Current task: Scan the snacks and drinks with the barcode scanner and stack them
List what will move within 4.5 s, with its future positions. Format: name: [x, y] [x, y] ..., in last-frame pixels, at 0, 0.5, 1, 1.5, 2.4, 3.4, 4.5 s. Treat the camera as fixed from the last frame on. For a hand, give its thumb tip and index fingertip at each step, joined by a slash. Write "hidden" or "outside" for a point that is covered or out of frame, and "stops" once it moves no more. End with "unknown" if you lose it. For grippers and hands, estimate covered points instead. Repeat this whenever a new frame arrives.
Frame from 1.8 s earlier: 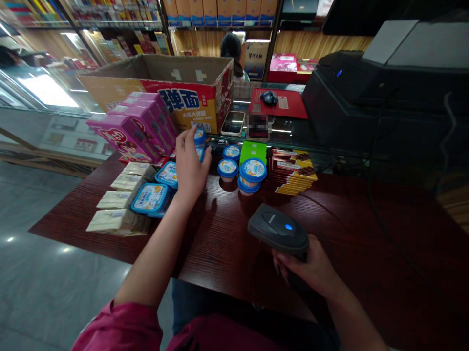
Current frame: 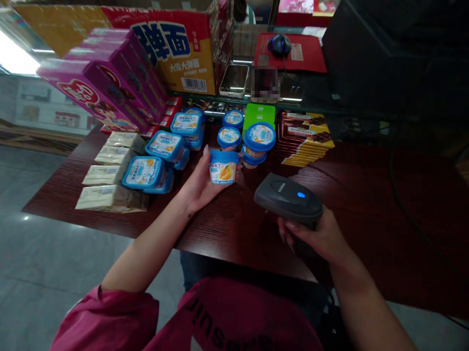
black handheld barcode scanner: [290, 202] [288, 203] [286, 202] [282, 203] [285, 202] stops
round blue-lidded snack cup: [224, 167] [227, 167] [230, 167] [231, 169] [222, 153] [233, 109] [232, 106]
left hand: [211, 142]/[232, 147] [211, 143]/[237, 153] [216, 147]/[241, 157] [219, 151]/[245, 162] [204, 141]/[221, 137] [236, 114]/[221, 96] [210, 121]/[202, 113]

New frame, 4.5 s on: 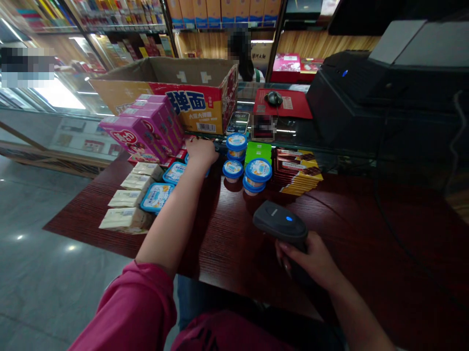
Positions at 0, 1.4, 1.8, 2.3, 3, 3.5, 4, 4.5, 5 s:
black handheld barcode scanner: [281, 225] [282, 225] [294, 228] [296, 229] [293, 231] [291, 230] [287, 233] [285, 234] [280, 230]
round blue-lidded snack cup: hidden [208, 137] [232, 189] [239, 204] [234, 203] [243, 206] [233, 201] [233, 201] [228, 164]
left hand: [217, 153]/[211, 147] [217, 144]/[201, 122] [219, 175]/[235, 175] [232, 191]/[244, 191] [233, 195]/[241, 195] [234, 198]/[245, 194] [239, 196]/[233, 192] [238, 196]/[231, 191] [239, 173]/[224, 151]
right hand: [272, 241]/[280, 252] [273, 241]/[280, 253] [283, 247]/[285, 260] [286, 250]/[284, 258] [284, 253]/[282, 260] [283, 253]/[282, 261] [275, 254]/[279, 261] [272, 254]/[278, 259] [272, 247]/[282, 257]

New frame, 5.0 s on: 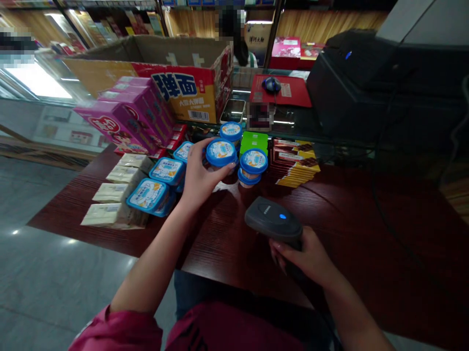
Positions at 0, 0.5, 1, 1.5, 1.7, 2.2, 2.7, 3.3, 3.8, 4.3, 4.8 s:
black handheld barcode scanner: [275, 223] [274, 222] [273, 220] [273, 221] [274, 221] [295, 216] [288, 225] [285, 223] [284, 222] [282, 220] [281, 218]
rectangular blue-lidded snack tub: [184, 152] [184, 152] [184, 152] [196, 153] [193, 154] [221, 187] [230, 199] [222, 193] [221, 185] stops
left hand: [233, 166]/[217, 142] [236, 158]/[222, 138] [209, 151]/[192, 128] [198, 163]/[195, 142] [204, 166]/[192, 138] [215, 188]/[226, 175] [226, 206]/[235, 177] [226, 208]/[221, 173] [218, 196]/[225, 183] [209, 184]/[213, 161] [204, 166]/[201, 152]
right hand: [266, 241]/[276, 251] [265, 238]/[274, 250] [265, 238]/[274, 248] [265, 238]/[273, 249] [266, 238]/[273, 248] [287, 234]/[285, 245] [278, 247]/[277, 254] [279, 242]/[278, 255] [277, 242]/[278, 258] [274, 238]/[276, 252] [274, 236]/[276, 245]

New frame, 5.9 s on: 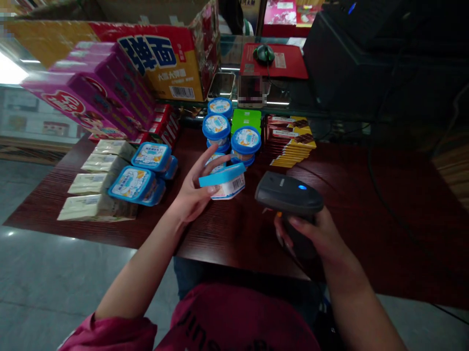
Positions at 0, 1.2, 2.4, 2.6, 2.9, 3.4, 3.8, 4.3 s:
black handheld barcode scanner: [291, 196] [283, 207] [282, 216] [279, 216] [282, 216] [284, 217] [289, 219] [290, 222]
rectangular blue-lidded snack tub: [224, 181] [191, 158] [213, 159] stops
rectangular blue-lidded snack tub: [151, 156] [151, 156] [151, 156] [151, 156] [155, 156] [189, 184] [215, 193] [225, 199]
left hand: [220, 188]/[219, 145] [204, 165]/[191, 156] [188, 166]/[174, 141] [171, 164]/[149, 142] [169, 165]/[148, 137] [192, 205]/[173, 154] [204, 199]/[214, 177] [217, 206]/[224, 179]
right hand: [283, 218]/[280, 228] [276, 226]/[274, 237] [273, 231]/[274, 242] [270, 233]/[272, 247] [272, 232]/[271, 240] [275, 235]/[270, 237] [282, 239]/[271, 236] [279, 239]/[270, 240]

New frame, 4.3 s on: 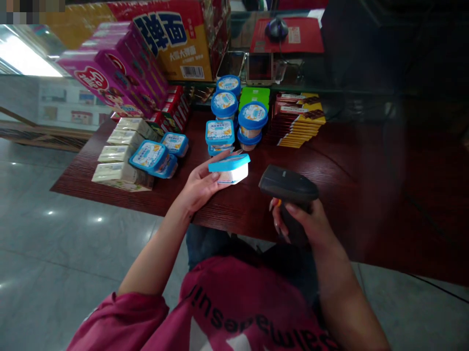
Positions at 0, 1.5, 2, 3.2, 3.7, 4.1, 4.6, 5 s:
black handheld barcode scanner: [290, 188] [287, 179] [286, 178] [276, 193] [277, 192] [274, 192] [274, 192] [278, 190]
rectangular blue-lidded snack tub: [230, 169] [216, 120] stops
rectangular blue-lidded snack tub: [148, 156] [148, 156] [148, 156] [217, 183] [207, 173] [198, 178] [219, 171] [224, 181]
left hand: [222, 172]/[230, 153] [227, 135]/[216, 114] [203, 151]/[180, 116] [209, 185]/[213, 174] [194, 171]/[203, 166] [179, 167]/[197, 163] [212, 175]/[219, 169] [220, 189]/[222, 171]
right hand: [279, 202]/[271, 207] [278, 189]/[269, 192] [279, 186]/[270, 190] [271, 208]/[261, 210] [271, 207]/[261, 209] [267, 207]/[257, 209] [271, 207]/[261, 211] [275, 202]/[266, 210]

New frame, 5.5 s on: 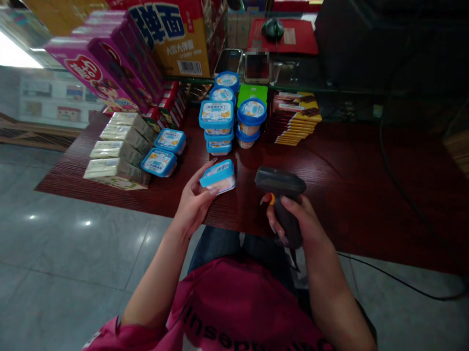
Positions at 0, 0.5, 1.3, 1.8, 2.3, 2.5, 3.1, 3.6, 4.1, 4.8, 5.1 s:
black handheld barcode scanner: [282, 184] [278, 184] [276, 185] [276, 187] [279, 188] [280, 187] [280, 187] [278, 187] [276, 191] [276, 190] [274, 195]
rectangular blue-lidded snack tub: [218, 177] [194, 166] [191, 152] stops
rectangular blue-lidded snack tub: [159, 162] [159, 162] [159, 162] [171, 174] [208, 176] [217, 172] [211, 179] [220, 177] [220, 177] [215, 181] [218, 174]
left hand: [219, 188]/[212, 165] [198, 180]/[194, 164] [187, 167]/[177, 142] [178, 183]/[170, 163] [193, 173]/[205, 167] [204, 168]/[215, 165] [198, 165]/[218, 166] [196, 163]/[219, 164] [217, 173]/[220, 169] [208, 174]/[201, 167] [209, 170]/[213, 165]
right hand: [278, 197]/[265, 201] [272, 195]/[263, 199] [269, 195]/[261, 199] [270, 198]/[261, 200] [274, 202]/[261, 203] [276, 202]/[262, 203] [276, 202]/[262, 202] [274, 202]/[261, 203] [271, 208]/[259, 207] [271, 207]/[259, 204] [270, 215]/[261, 218]

